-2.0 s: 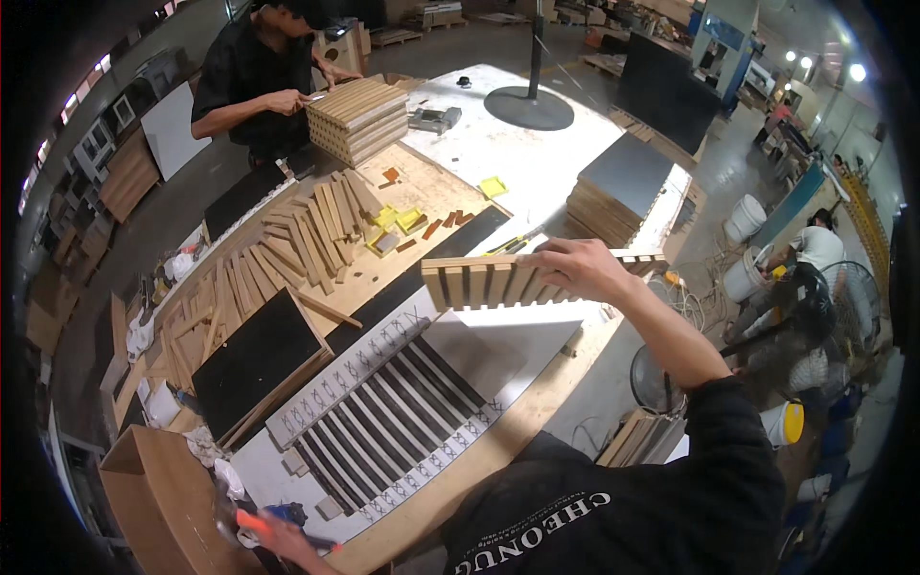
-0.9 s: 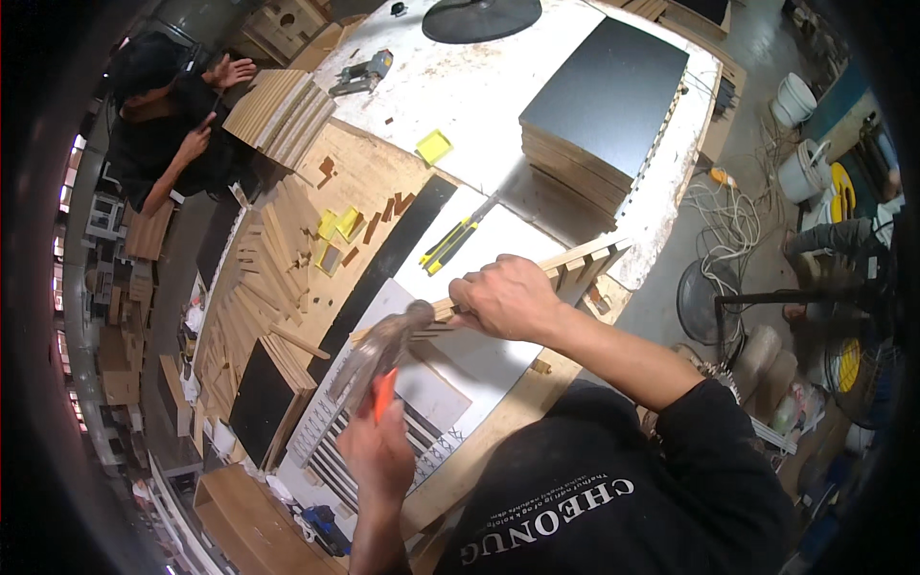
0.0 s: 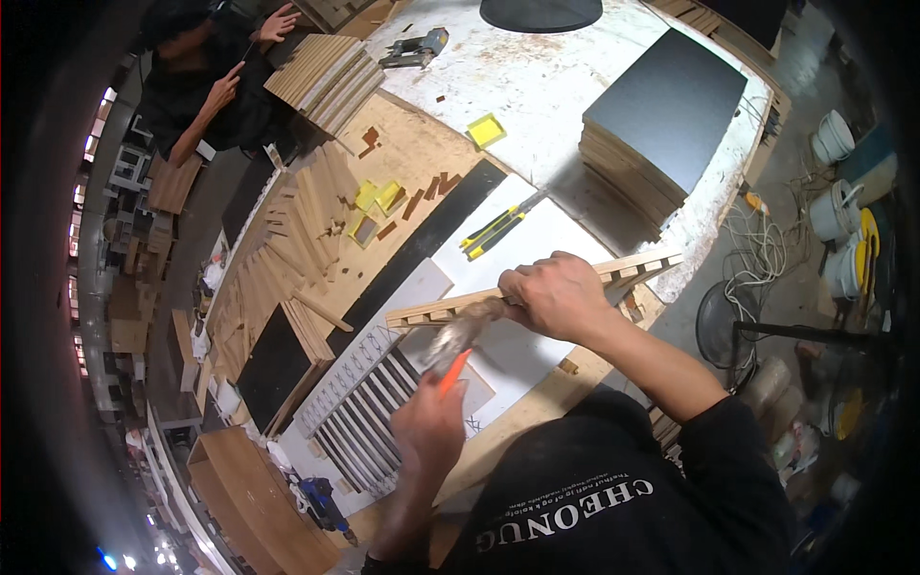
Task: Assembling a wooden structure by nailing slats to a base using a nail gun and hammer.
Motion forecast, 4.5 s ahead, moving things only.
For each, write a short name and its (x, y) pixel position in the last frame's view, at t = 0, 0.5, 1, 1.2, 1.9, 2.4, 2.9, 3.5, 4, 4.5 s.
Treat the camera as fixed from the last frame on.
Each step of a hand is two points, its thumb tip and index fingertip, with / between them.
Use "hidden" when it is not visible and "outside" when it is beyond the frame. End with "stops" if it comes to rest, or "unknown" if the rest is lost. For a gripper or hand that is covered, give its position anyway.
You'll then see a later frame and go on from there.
slatted wooden panel with black backing: (529, 292) (537, 289) (542, 288) (536, 292) (537, 292) (538, 291) (544, 295) (553, 292) (551, 291) (537, 288)
claw hammer with orange and black handle: (451, 374) (427, 352) (462, 346) (450, 341) (475, 336) (489, 336) (509, 331) (547, 323) (579, 307) (368, 449)
left hand: (460, 387)/(446, 371) (437, 371)/(424, 347) (465, 363)/(454, 337) (460, 362)/(453, 347) (479, 359)/(469, 340) (495, 355)/(483, 334) (514, 350)/(505, 331) (548, 340)/(546, 315) (571, 323)/(567, 293) (372, 438)/(374, 427)
right hand: (504, 311)/(524, 295) (502, 312)/(522, 292) (521, 307)/(545, 287) (523, 313)/(532, 288) (559, 304)/(588, 281) (613, 289)/(625, 231) (606, 293)/(613, 271) (600, 299)/(608, 271) (598, 298)/(605, 266) (630, 282)/(638, 268)

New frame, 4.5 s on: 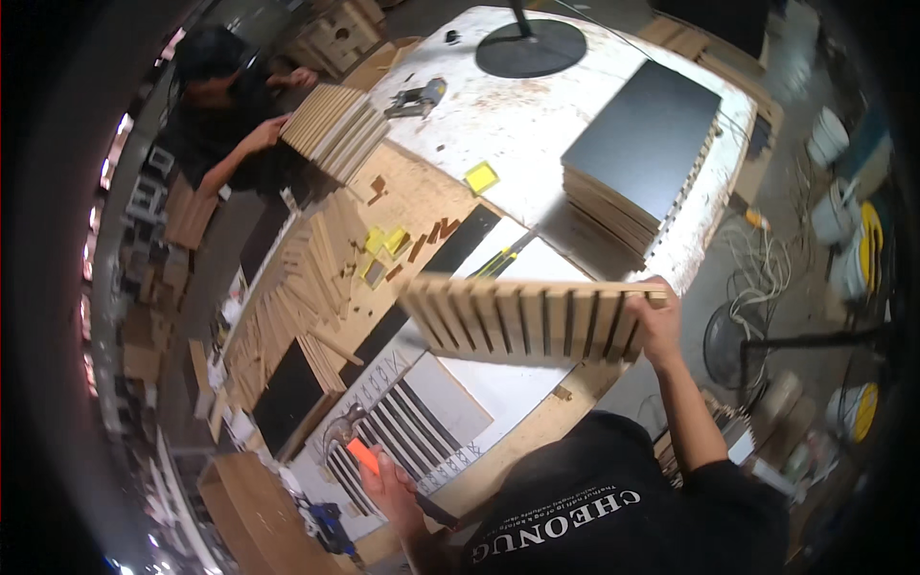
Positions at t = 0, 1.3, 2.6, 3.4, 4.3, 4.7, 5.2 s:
slatted wooden panel with black backing: (529, 319) (470, 364) (462, 354) (457, 354) (466, 356) stops
claw hammer with orange and black handle: (374, 466) (430, 437) (404, 398) (391, 396) (400, 431) (415, 408) (414, 414)
left hand: (378, 455)/(381, 446) (426, 427)/(438, 427) (396, 387)/(388, 376) (381, 382)/(377, 370) (391, 422)/(390, 412) (398, 398)/(391, 388) (404, 399)/(401, 390)
right hand: (615, 310)/(623, 296) (484, 330)/(484, 309) (471, 298)/(475, 279) (468, 305)/(463, 280) (479, 325)/(473, 291) (488, 320)/(481, 291) (489, 322)/(484, 294)

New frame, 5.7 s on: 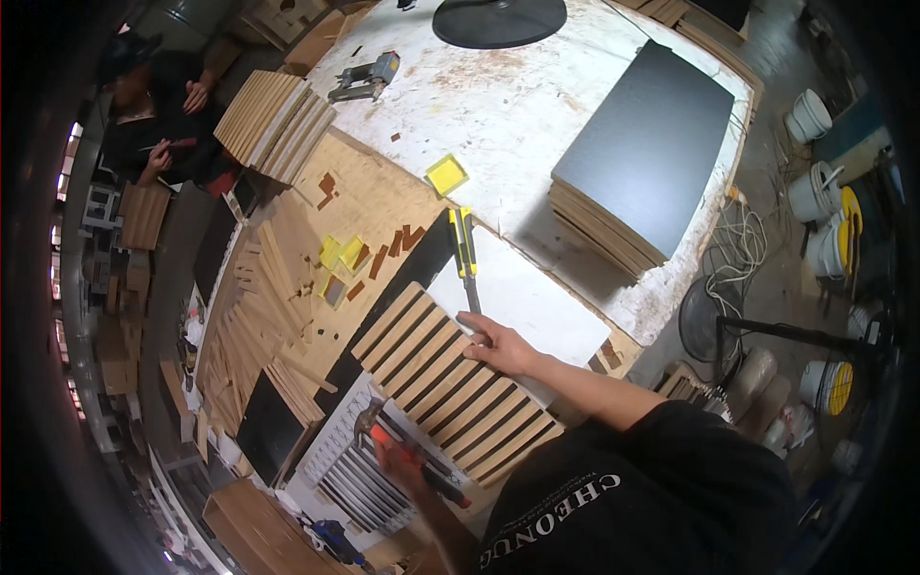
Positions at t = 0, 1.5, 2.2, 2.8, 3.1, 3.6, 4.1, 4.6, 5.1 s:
slatted wooden panel with black backing: (451, 385) (454, 388) (457, 390) (463, 390) (463, 390) (464, 385) (471, 443) (526, 489) (550, 464)
claw hammer with orange and black handle: (395, 448) (416, 461) (417, 476) (431, 477) (438, 495) (459, 499) (407, 526) stops
left hand: (385, 440)/(384, 431) (404, 454)/(396, 438) (406, 466)/(391, 452) (420, 469)/(405, 453) (432, 491)/(420, 475) (452, 493)/(435, 475) (462, 518)/(430, 491) (456, 535)/(445, 512) (507, 516)/(468, 509)
right hand: (469, 350)/(462, 321) (490, 374)/(477, 342) (503, 389)/(493, 349) (547, 343)/(505, 355) (564, 341)/(530, 338) (545, 409)/(543, 386) (540, 450)/(521, 431) (623, 465)/(592, 439) (638, 404)/(643, 339)

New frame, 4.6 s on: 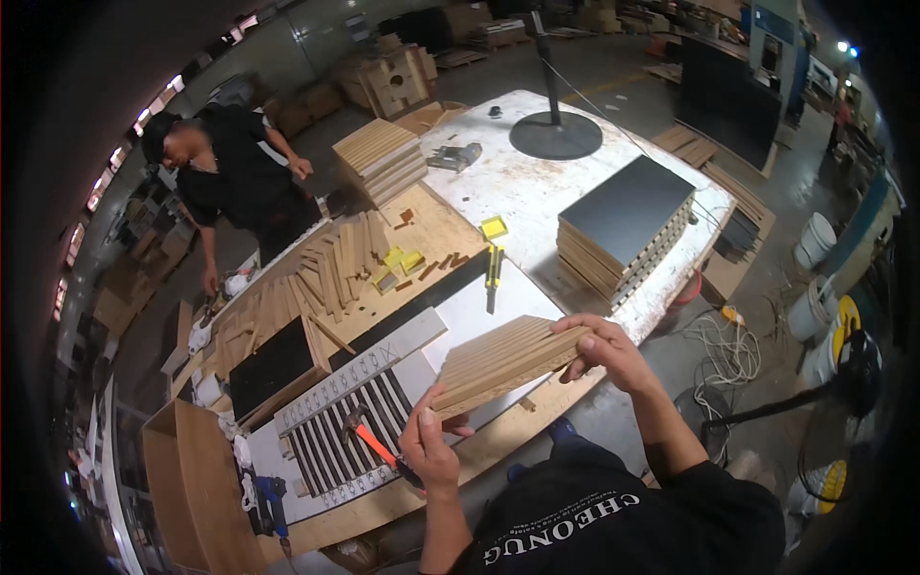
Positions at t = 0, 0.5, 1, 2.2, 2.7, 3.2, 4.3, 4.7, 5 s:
slatted wooden panel with black backing: (506, 362) (528, 317) (514, 295) (491, 304) (480, 285) (473, 295) (474, 295) (467, 310) (471, 295)
claw hammer with orange and black handle: (375, 444) (375, 444) (375, 444) (375, 444) (380, 451) (350, 398) (327, 339) (320, 379) (378, 445)
left hand: (434, 410)/(433, 386) (487, 377)/(461, 354) (490, 359)/(456, 345) (436, 358)/(405, 341) (399, 464)/(377, 455) (355, 401)/(355, 394) (342, 356)/(327, 328) (342, 390)/(326, 370) (374, 439)/(379, 431)
right hand: (579, 340)/(558, 328) (582, 275)/(585, 247) (495, 347)/(473, 329) (473, 331)/(442, 315) (447, 318)/(431, 301) (432, 317)/(421, 299) (425, 322)/(419, 299) (457, 302)/(456, 222) (517, 292)/(513, 283)

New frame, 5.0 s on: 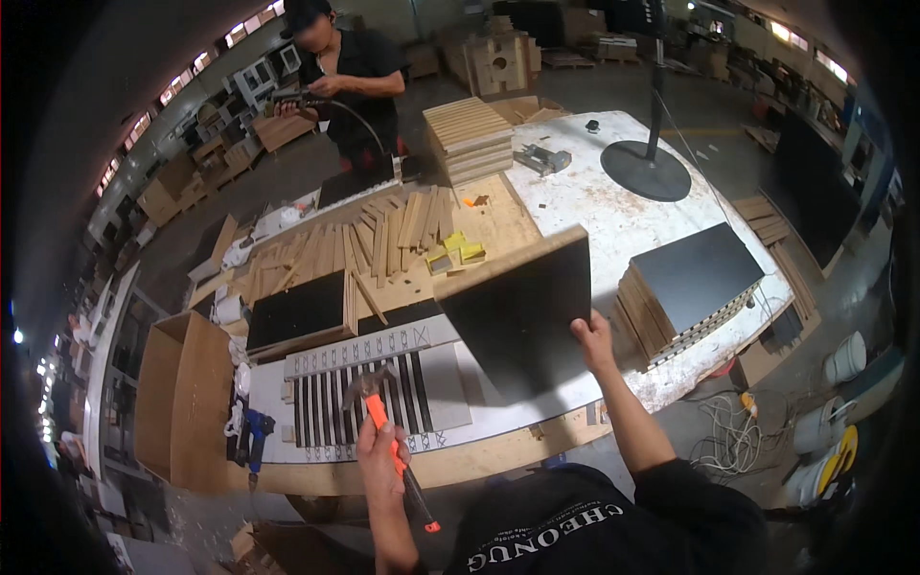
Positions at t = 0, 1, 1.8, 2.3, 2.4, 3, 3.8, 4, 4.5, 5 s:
slatted wooden panel with black backing: (525, 309) (570, 438) (594, 402) (572, 409) (574, 407) (572, 409) (561, 402) (558, 385) (551, 380) (544, 377)
claw hammer with orange and black handle: (384, 430) (490, 401) (454, 404) (457, 403) (467, 393) (485, 363) (382, 386) stops
left hand: (382, 422)/(389, 414) (489, 423)/(487, 393) (460, 421)/(449, 394) (457, 423)/(450, 394) (464, 413)/(459, 383) (480, 390)/(478, 359) (476, 345)/(479, 347) (424, 346)/(428, 339) (418, 361)/(422, 355) (414, 356)/(415, 350)
right hand: (570, 322)/(568, 310) (605, 420)/(614, 437) (611, 419)/(630, 406) (569, 459)/(568, 444) (568, 456)/(566, 442) (565, 451)/(561, 441) (636, 420)/(642, 422) (643, 404)/(655, 393) (644, 389)/(651, 373) (635, 379)/(644, 364)

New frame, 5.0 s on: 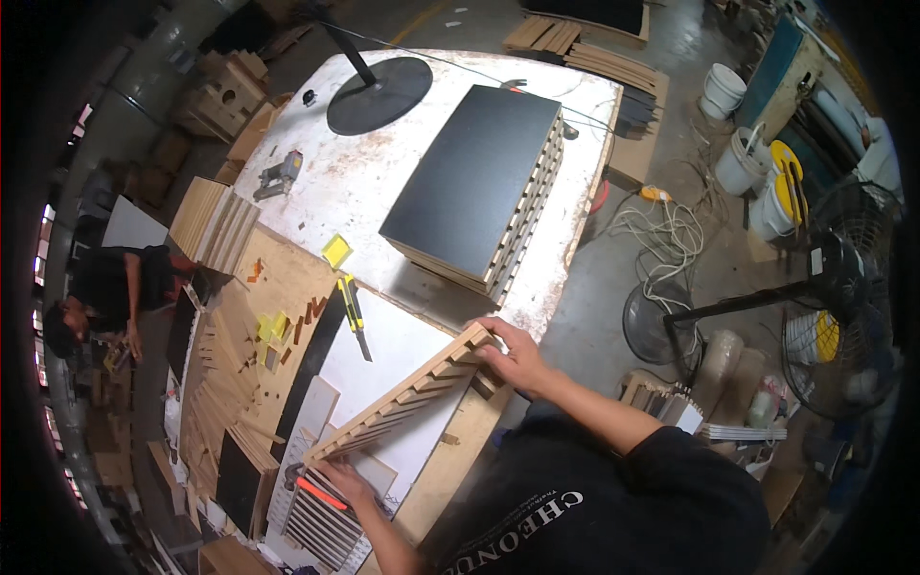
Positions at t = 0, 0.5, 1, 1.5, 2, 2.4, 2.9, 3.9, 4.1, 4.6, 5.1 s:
slatted wooden panel with black backing: (405, 400) (409, 410) (392, 354) (460, 368) (430, 386) (427, 385) (427, 385) (415, 381) (361, 447) (347, 450) (336, 451)
claw hammer with orange and black handle: (323, 496) (323, 496) (323, 496) (322, 489) (434, 441) (482, 416) (470, 411) (359, 477) (283, 549) (242, 546) (229, 527)
left hand: (313, 462)/(315, 446) (306, 401)/(328, 377) (320, 394)/(343, 381) (331, 480)/(310, 480) (437, 426)/(435, 412) (478, 393)/(486, 390) (461, 391)/(472, 395) (345, 446)/(347, 428) (273, 519)/(265, 495) (274, 529)/(251, 500) (263, 517)/(238, 492)
right hand: (475, 350)/(476, 323) (446, 438)/(412, 381) (360, 334)/(328, 277) (552, 341)/(558, 322) (515, 388)/(526, 365) (507, 391)/(517, 368) (504, 391)/(515, 367) (428, 357)/(401, 308) (314, 417)/(268, 413) (335, 434)/(308, 422) (329, 432)/(300, 427)

